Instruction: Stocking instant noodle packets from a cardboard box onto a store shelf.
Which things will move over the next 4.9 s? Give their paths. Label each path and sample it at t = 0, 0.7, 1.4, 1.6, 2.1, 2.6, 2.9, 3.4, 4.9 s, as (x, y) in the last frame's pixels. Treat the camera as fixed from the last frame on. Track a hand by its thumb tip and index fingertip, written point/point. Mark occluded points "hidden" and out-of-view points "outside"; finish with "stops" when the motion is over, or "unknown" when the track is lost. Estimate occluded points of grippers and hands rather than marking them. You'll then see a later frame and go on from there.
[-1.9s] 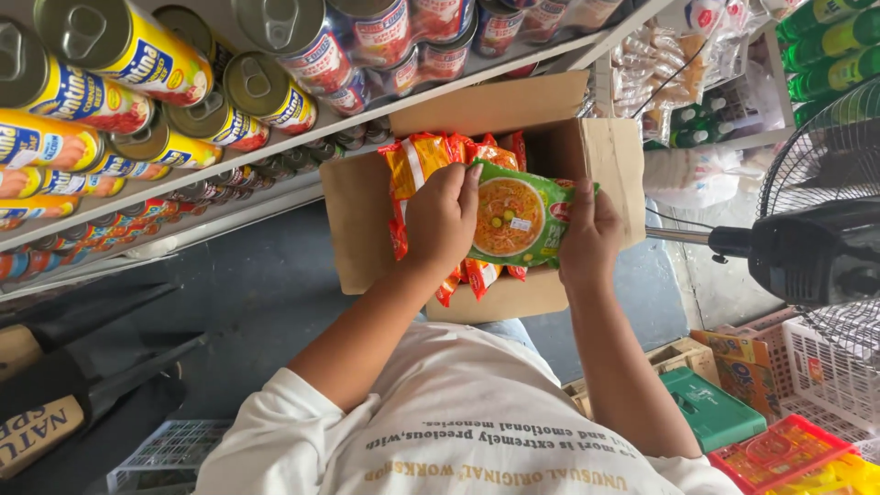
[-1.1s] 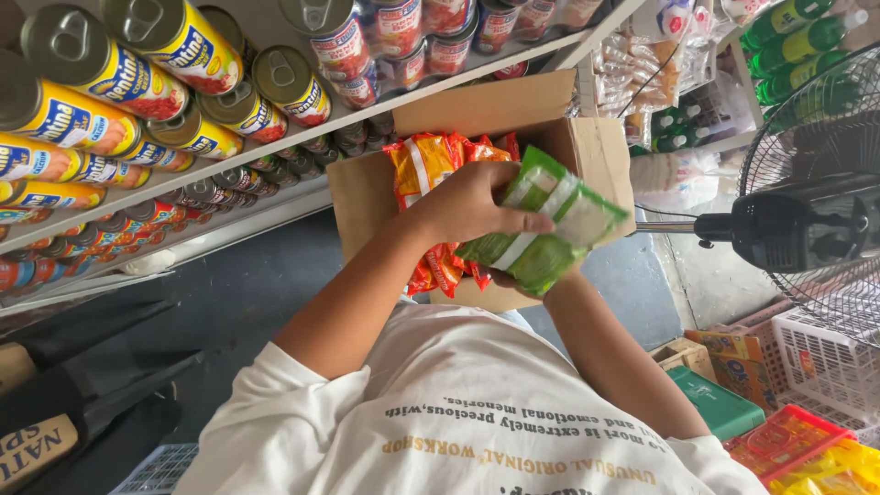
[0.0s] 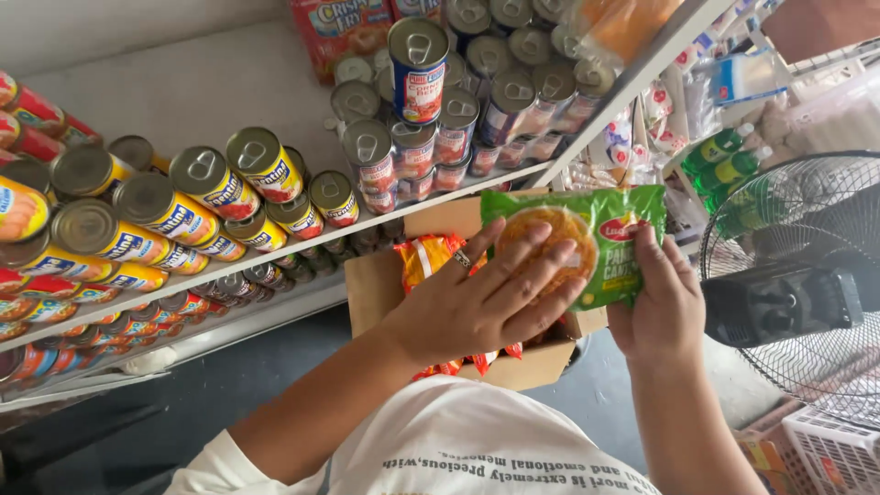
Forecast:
green instant noodle packet: (575, 247) (672, 208) hidden hidden hidden hidden hidden hidden hidden
left hand: (550, 307)/(579, 275) (649, 281)/(717, 218) unknown
right hand: (652, 236)/(636, 234) (700, 288)/(843, 225) unknown

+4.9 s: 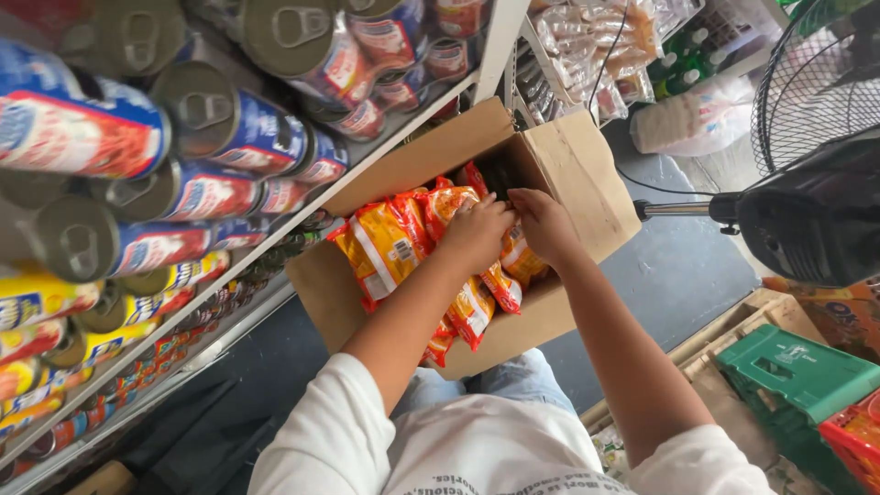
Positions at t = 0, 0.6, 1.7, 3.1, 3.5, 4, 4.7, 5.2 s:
green instant noodle packet: hidden hidden (506, 186) (515, 245) (501, 278) (506, 334) (467, 301) (424, 360)
left hand: (501, 232)/(511, 218) (480, 258)/(472, 237) (483, 204)/(456, 145) (427, 263)/(412, 233) (453, 320)/(456, 283) (435, 369)/(456, 321) (391, 314)/(405, 258) (382, 403)/(378, 341)
right hand: (521, 209)/(508, 193) (480, 216)/(484, 210) (541, 197)/(536, 182) (529, 277)/(534, 224) (602, 223)/(578, 217) (569, 222)/(552, 222) (548, 236)/(559, 224) (489, 402)/(470, 353)

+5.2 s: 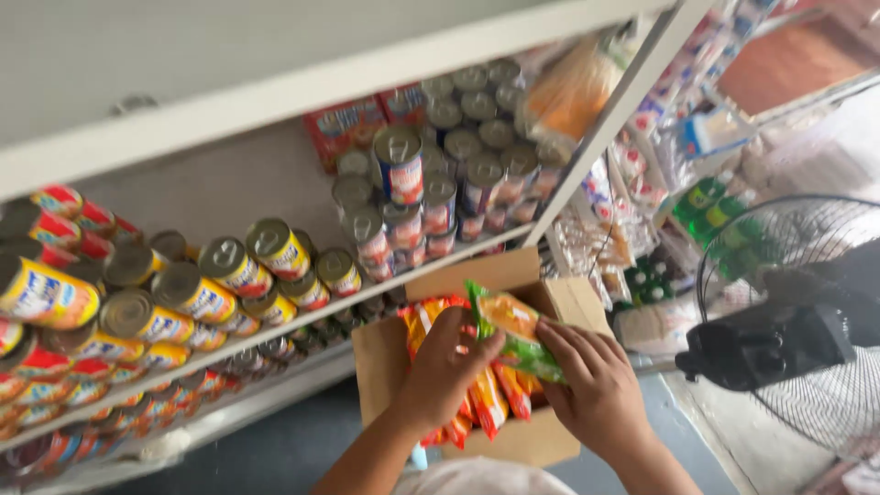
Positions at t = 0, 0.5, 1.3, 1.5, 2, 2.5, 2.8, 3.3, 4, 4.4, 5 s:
green instant noodle packet: (514, 331) (561, 333) hidden outside outside outside outside hidden hidden hidden hidden
left hand: (494, 340)/(487, 319) (532, 351)/(547, 328) unknown
right hand: (544, 384)/(543, 328) (614, 359)/(606, 301) unknown

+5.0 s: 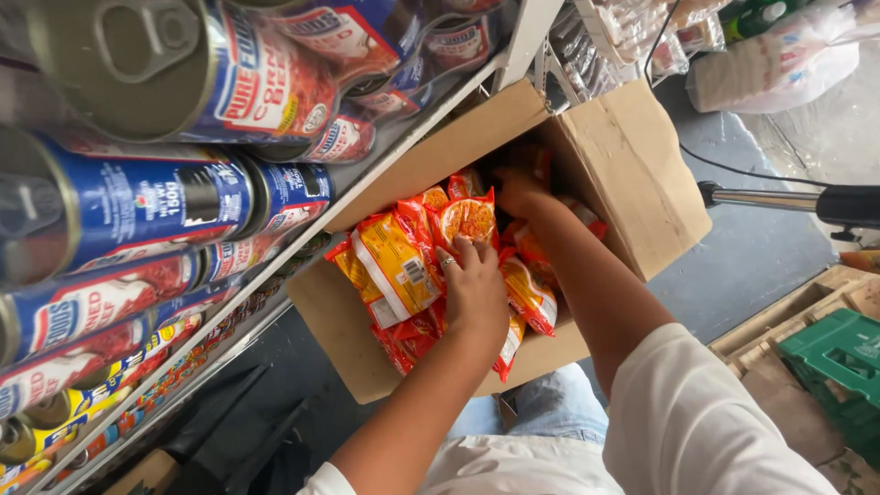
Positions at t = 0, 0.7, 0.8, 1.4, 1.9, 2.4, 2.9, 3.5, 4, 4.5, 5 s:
green instant noodle packet: hidden hidden hidden hidden (542, 241) (530, 343) (505, 356) (509, 423) (455, 391) outside outside
left hand: (491, 294)/(481, 259) (502, 300)/(490, 255) (503, 301)/(492, 255) (503, 303)/(496, 254) (524, 287)/(507, 215) (492, 349)/(507, 299) (425, 310)/(425, 311) (507, 441)/(521, 371) (452, 397)/(462, 331) outside/(325, 468) outside
right hand: (493, 195)/(490, 173) (493, 194)/(484, 175) (495, 190)/(487, 172) (524, 176)/(520, 162) (542, 254)/(551, 228) (563, 277)/(561, 268) (588, 269)/(560, 274) (532, 307)/(552, 313) (478, 483)/(496, 460) outside outside

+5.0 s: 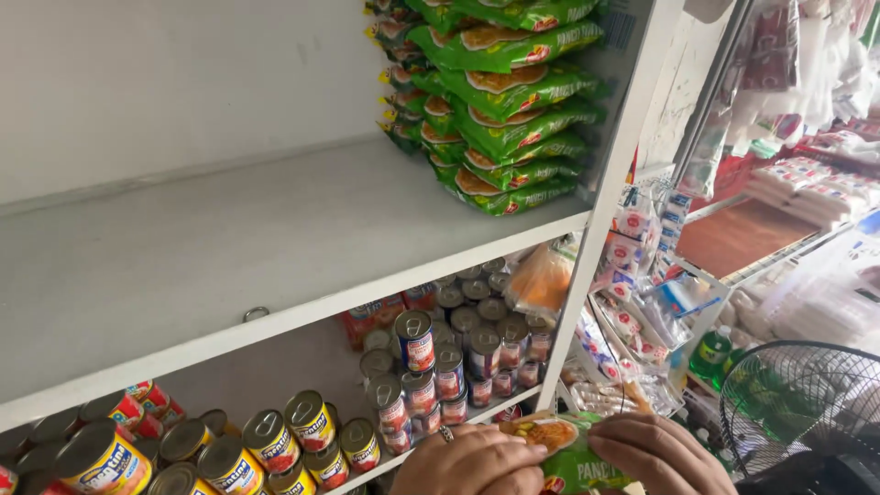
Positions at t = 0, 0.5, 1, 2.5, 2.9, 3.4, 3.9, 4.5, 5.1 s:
green instant noodle packet: (564, 451) (602, 229) (558, 167) (551, 153) stops
left hand: (535, 488)/(535, 474) (533, 325)/(488, 194) (527, 207)/(534, 144) (544, 307)/(549, 270) (527, 481)/(523, 466) (540, 492)/(537, 477) (546, 454)/(538, 437) (574, 435)/(574, 426) (571, 453)/(566, 445)
right hand: (607, 479)/(599, 429) (631, 277)/(645, 283) (586, 223)/(571, 204) (584, 293)/(582, 272) (578, 432)/(575, 419) (609, 459)/(605, 451) (569, 467)/(590, 456) (529, 466)/(536, 452) (566, 487)/(572, 480)

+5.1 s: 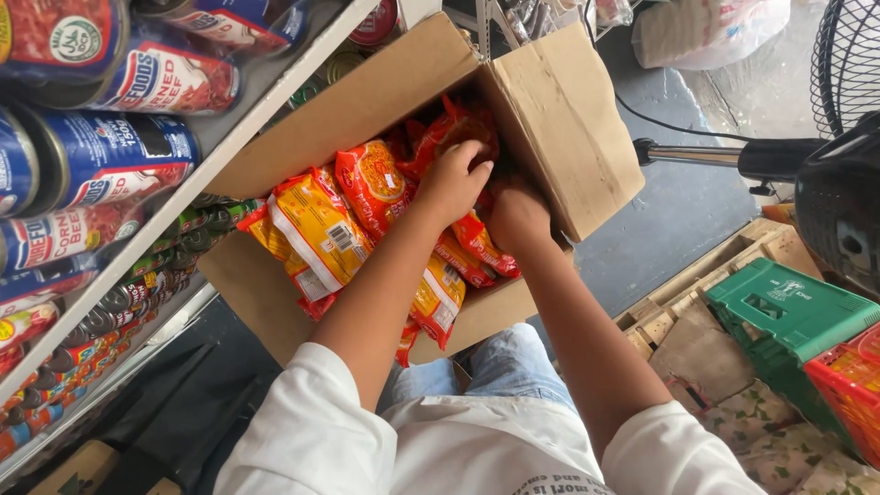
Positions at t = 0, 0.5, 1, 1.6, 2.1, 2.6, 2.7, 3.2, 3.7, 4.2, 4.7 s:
green instant noodle packet: hidden hidden hidden (481, 193) (454, 231) (406, 349) (414, 339) outside hidden hidden hidden
left hand: (488, 163)/(482, 145) (487, 168)/(479, 165) (467, 176)/(460, 165) (479, 153)/(464, 161) (427, 221)/(424, 180) (231, 344)/(241, 304) (167, 450)/(172, 369) outside unknown
right hand: (477, 203)/(487, 189) (469, 214)/(467, 201) (477, 184)/(483, 181) (501, 223)/(495, 205) (520, 209)/(526, 187) (525, 290)/(522, 298) (548, 326)/(535, 338) unknown

